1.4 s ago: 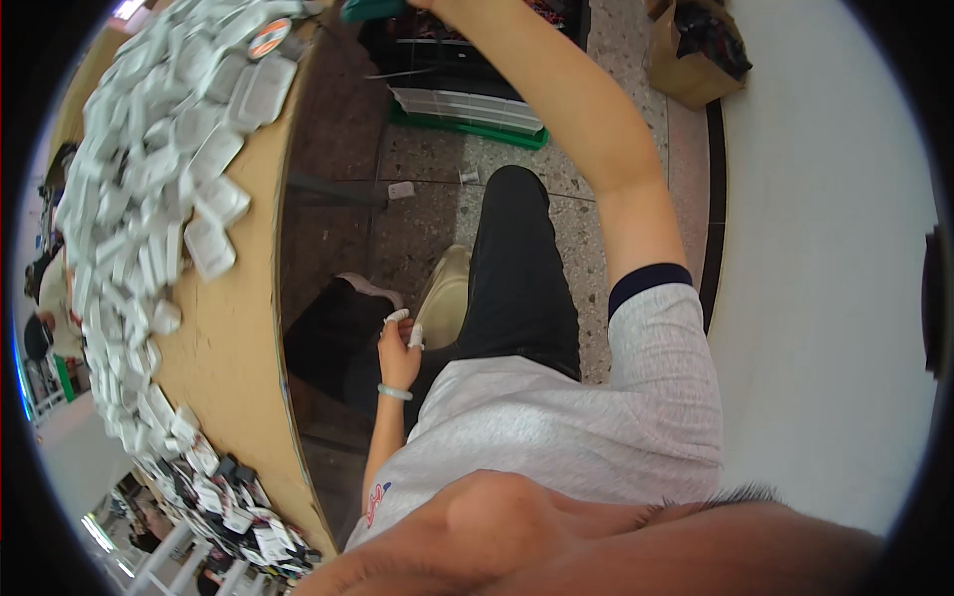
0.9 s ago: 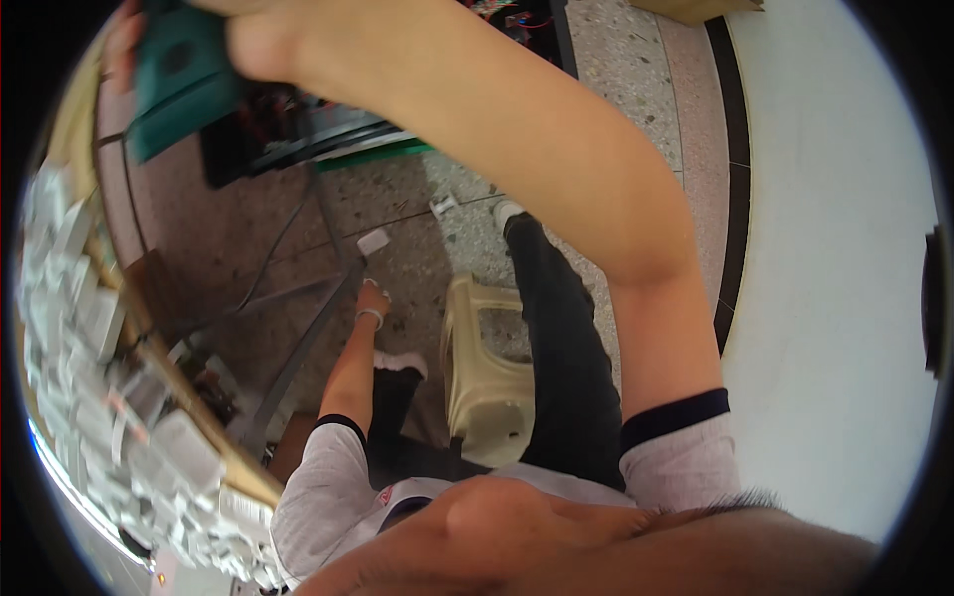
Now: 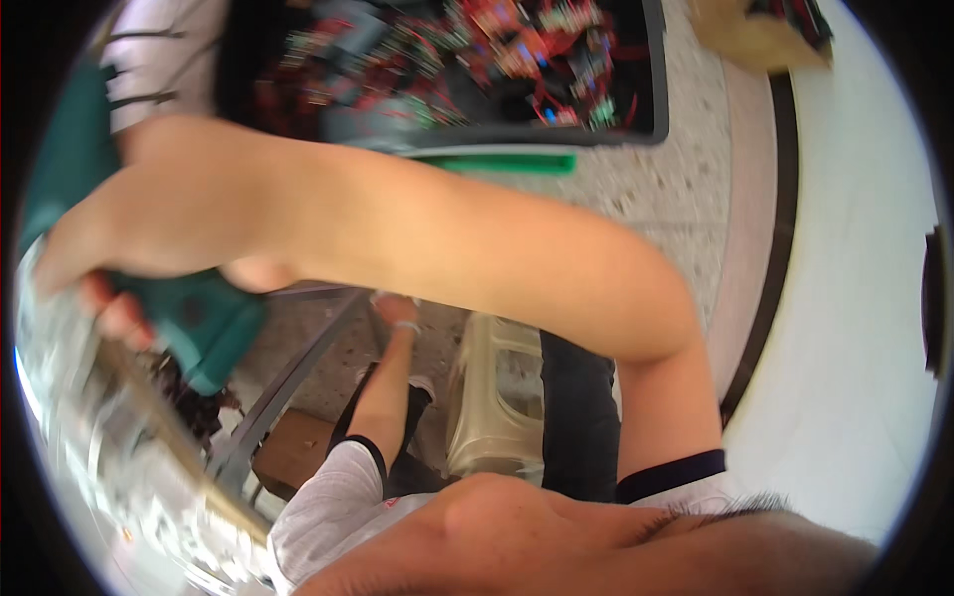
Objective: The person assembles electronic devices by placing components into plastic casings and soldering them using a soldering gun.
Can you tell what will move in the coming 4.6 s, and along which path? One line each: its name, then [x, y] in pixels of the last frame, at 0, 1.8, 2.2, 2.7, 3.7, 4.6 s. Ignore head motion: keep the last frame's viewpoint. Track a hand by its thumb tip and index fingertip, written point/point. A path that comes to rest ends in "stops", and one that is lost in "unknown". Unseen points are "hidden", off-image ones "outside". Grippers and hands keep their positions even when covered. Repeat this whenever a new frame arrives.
green soldering gun: [97, 194] outside outside outside hidden hidden
left hand: [407, 285]/[389, 293] [305, 560]/[296, 562] [313, 554]/[302, 552] [190, 524]/[171, 527] [194, 404]/[153, 374] [249, 502]/[213, 491]
right hand: [66, 308]/[97, 313] outside/[282, 594] [278, 590]/[263, 579] outside unknown

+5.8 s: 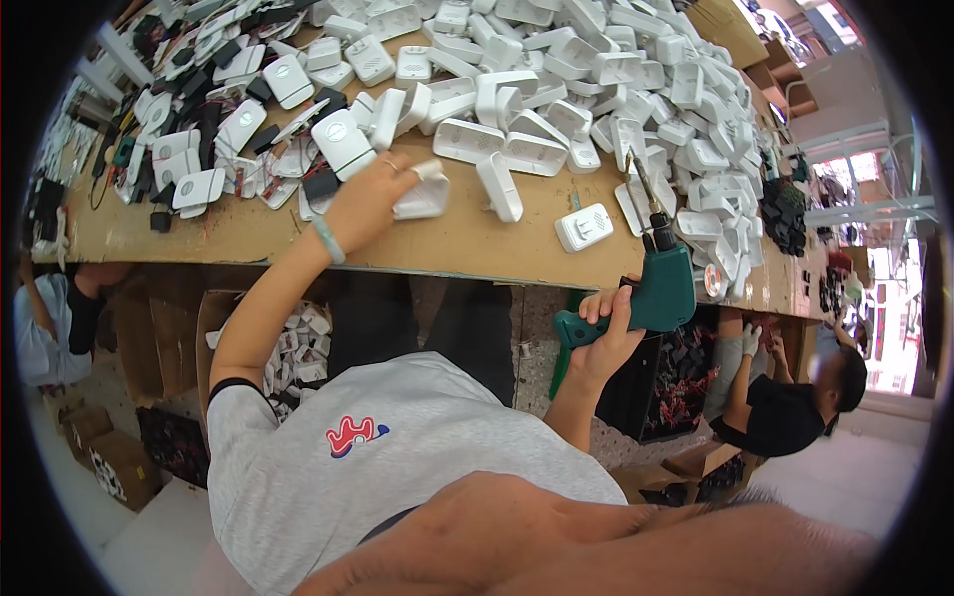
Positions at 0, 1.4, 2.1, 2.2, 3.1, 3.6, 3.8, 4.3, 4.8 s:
green soldering gun: [663, 289] [628, 293] [506, 287] [506, 286] [501, 276] [505, 274] [501, 273] [500, 273] [507, 279]
white plastic casing shell: [422, 197] [426, 211] stops
left hand: [392, 198]/[424, 166] [309, 147]/[313, 133] [399, 231]/[392, 220] [400, 227]/[393, 217] [399, 232]/[394, 219] [398, 232]/[393, 220] [398, 232]/[395, 217] [399, 232]/[395, 218] [398, 238]/[394, 226]
right hand: [624, 288]/[630, 273] [582, 300]/[587, 284] [482, 304]/[489, 305] [481, 302]/[489, 301] [477, 296]/[488, 287] [483, 291]/[488, 300] [480, 289]/[485, 296] [479, 290]/[486, 298] [485, 296]/[492, 302]

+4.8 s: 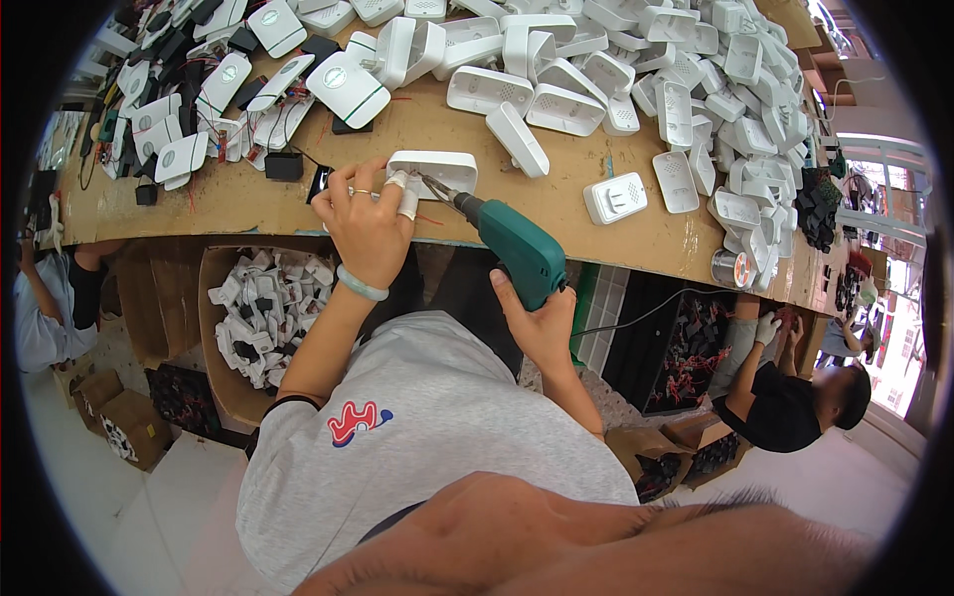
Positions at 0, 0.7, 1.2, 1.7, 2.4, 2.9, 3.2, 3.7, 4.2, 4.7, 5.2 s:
green soldering gun: [523, 252] [533, 262] [582, 280] [565, 289] [519, 256] [519, 250] [520, 249] [523, 256] [534, 271] [601, 288] [634, 265]
white plastic casing shell: [432, 174] [431, 173] [429, 176] [429, 176] [433, 176] [435, 177] [436, 177] [437, 179] [439, 180] [434, 183] [216, 290]
white cover with wired circuit board: hidden hidden [352, 210] [348, 212] [331, 219] [331, 219] [331, 219] [331, 219] [331, 219] [329, 220] [251, 329]
left hand: [401, 199]/[397, 186] [400, 194]/[395, 179] [413, 236]/[425, 217] [396, 217]/[398, 197] [399, 185]/[395, 174] [400, 182]/[394, 174] [401, 182]/[395, 174] [402, 184]/[396, 175] [401, 185]/[396, 174] [404, 187]/[396, 175] [225, 317]/[228, 302]
right hand: [497, 270]/[505, 276] [500, 286]/[510, 276] [536, 294]/[546, 284] [522, 308]/[539, 290] [491, 274]/[501, 271] [489, 268]/[498, 275] [490, 269]/[500, 270] [493, 274]/[504, 269] [499, 293]/[514, 281] [550, 300]/[572, 278] [586, 275]/[596, 258]

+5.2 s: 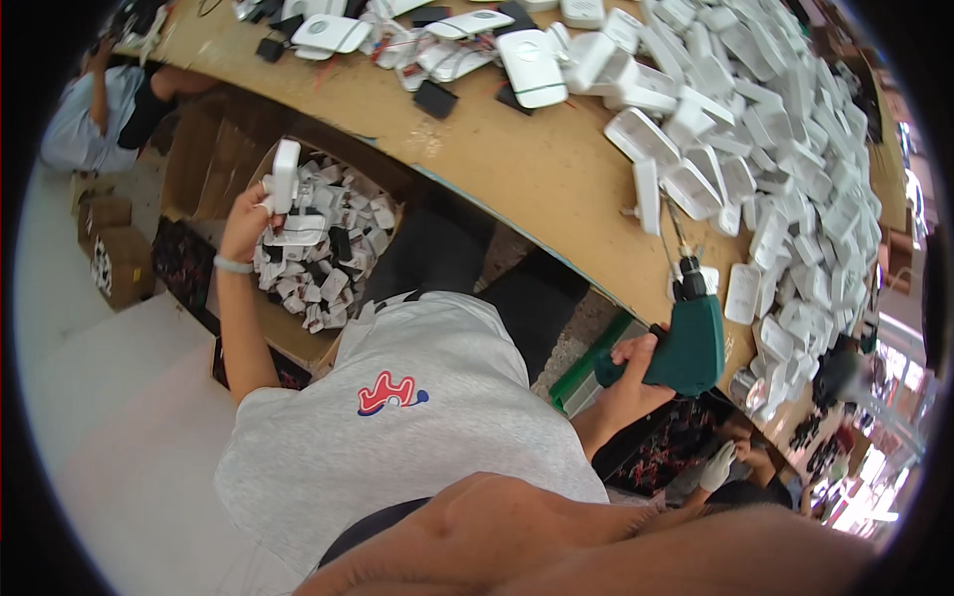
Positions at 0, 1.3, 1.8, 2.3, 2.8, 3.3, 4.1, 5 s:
green soldering gun: [690, 344] [703, 371] [706, 365] [710, 365] [709, 382] [708, 367] [745, 318] [743, 322]
white plastic casing shell: [647, 195] [647, 195] [647, 195] [647, 195] [648, 185] [580, 190] [591, 190] [591, 190]
left hand: [279, 206]/[289, 193] [286, 183]/[612, 127] [195, 209]/[663, 188] [197, 197]/[724, 260] [607, 174]/[645, 163] [554, 223]/[554, 211] [784, 446]/[785, 397] outside
right hand: [649, 334]/[661, 324] [663, 351]/[674, 344] [666, 347]/[676, 340] [671, 348]/[681, 341] [679, 364]/[688, 358] [679, 350]/[687, 344] [682, 350]/[673, 351] [714, 300]/[716, 298]

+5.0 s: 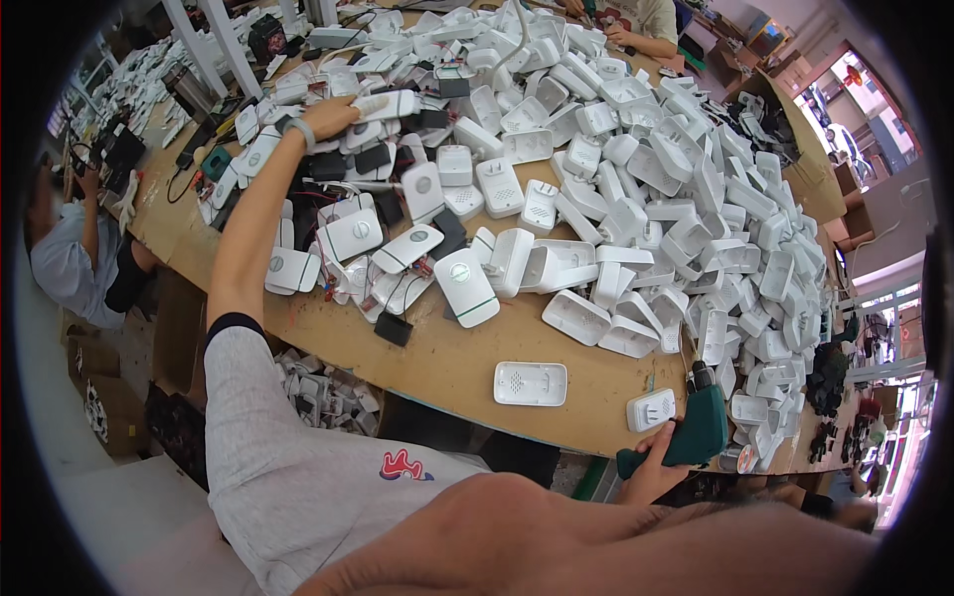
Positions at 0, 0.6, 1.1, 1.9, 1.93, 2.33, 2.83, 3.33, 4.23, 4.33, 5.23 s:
green soldering gun: [701, 425] [696, 460] [685, 468] [681, 465] [678, 467] [628, 470] [606, 461] [597, 458] [597, 451] [598, 451] [607, 465]
white plastic casing shell: [531, 383] [531, 383] [531, 383] [531, 383] [531, 383] [531, 383] [545, 365] stops
white cover with wired circuit board: hidden hidden hidden hidden hidden [463, 393] [484, 406] stops
white cover with wired circuit board: hidden hidden [495, 295] [493, 293] [491, 287] [486, 372] [493, 391] stops
white cover with green stripe: [467, 288] [483, 329] [496, 339] stops
left hand: [345, 115]/[344, 105] [458, 220]/[440, 169] [473, 351]/[477, 312] [474, 321]/[484, 294] [465, 319]/[476, 295] [513, 389]/[525, 377] [534, 380]/[547, 367] [521, 380]/[539, 365] stops
right hand: [669, 420]/[671, 414] [662, 457]/[670, 448] [651, 466]/[658, 456] [648, 467]/[655, 456] [646, 466]/[653, 455] [593, 478]/[606, 467] [579, 471]/[587, 465] [572, 467]/[584, 461] [572, 463]/[586, 455] [574, 460]/[583, 458] [578, 474]/[589, 466]

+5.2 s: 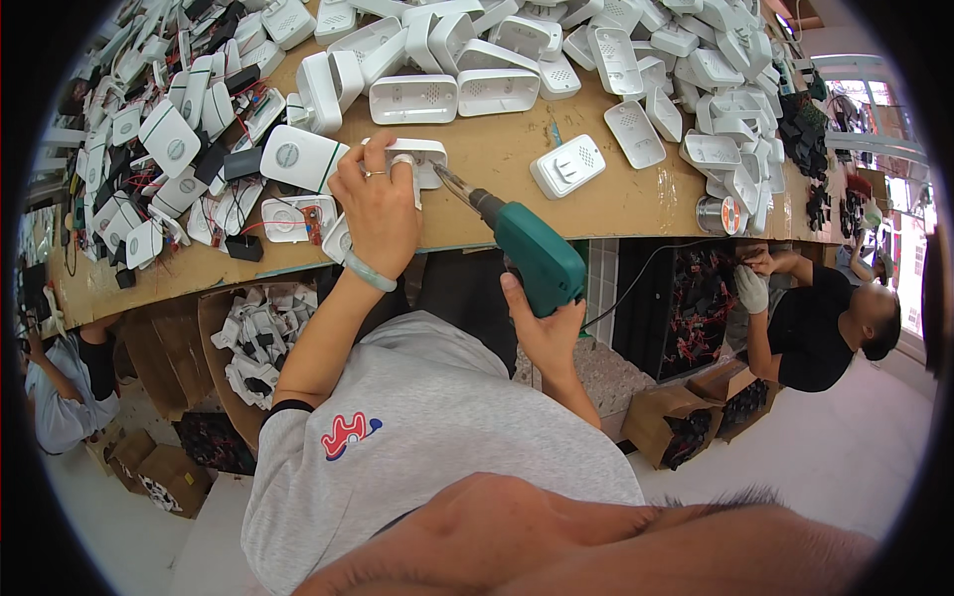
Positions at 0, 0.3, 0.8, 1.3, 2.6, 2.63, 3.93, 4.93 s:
green soldering gun: [540, 256] [564, 267] [570, 277] [581, 276] [496, 277] [496, 277] [491, 268] [546, 296]
white cover with wired circuit board: [338, 238] [338, 238] [338, 238] [365, 216] hidden hidden hidden hidden
left hand: [393, 194]/[400, 167] [393, 193]/[400, 166] [398, 189]/[394, 168] [373, 272]/[382, 250] [389, 185]/[388, 167] stops
right hand: [504, 278]/[520, 264] [523, 286]/[538, 270] [525, 295]/[536, 283] [535, 292]/[547, 274] [469, 296]/[491, 278] [469, 296]/[491, 277] [466, 285]/[489, 269] [503, 303]/[521, 290]

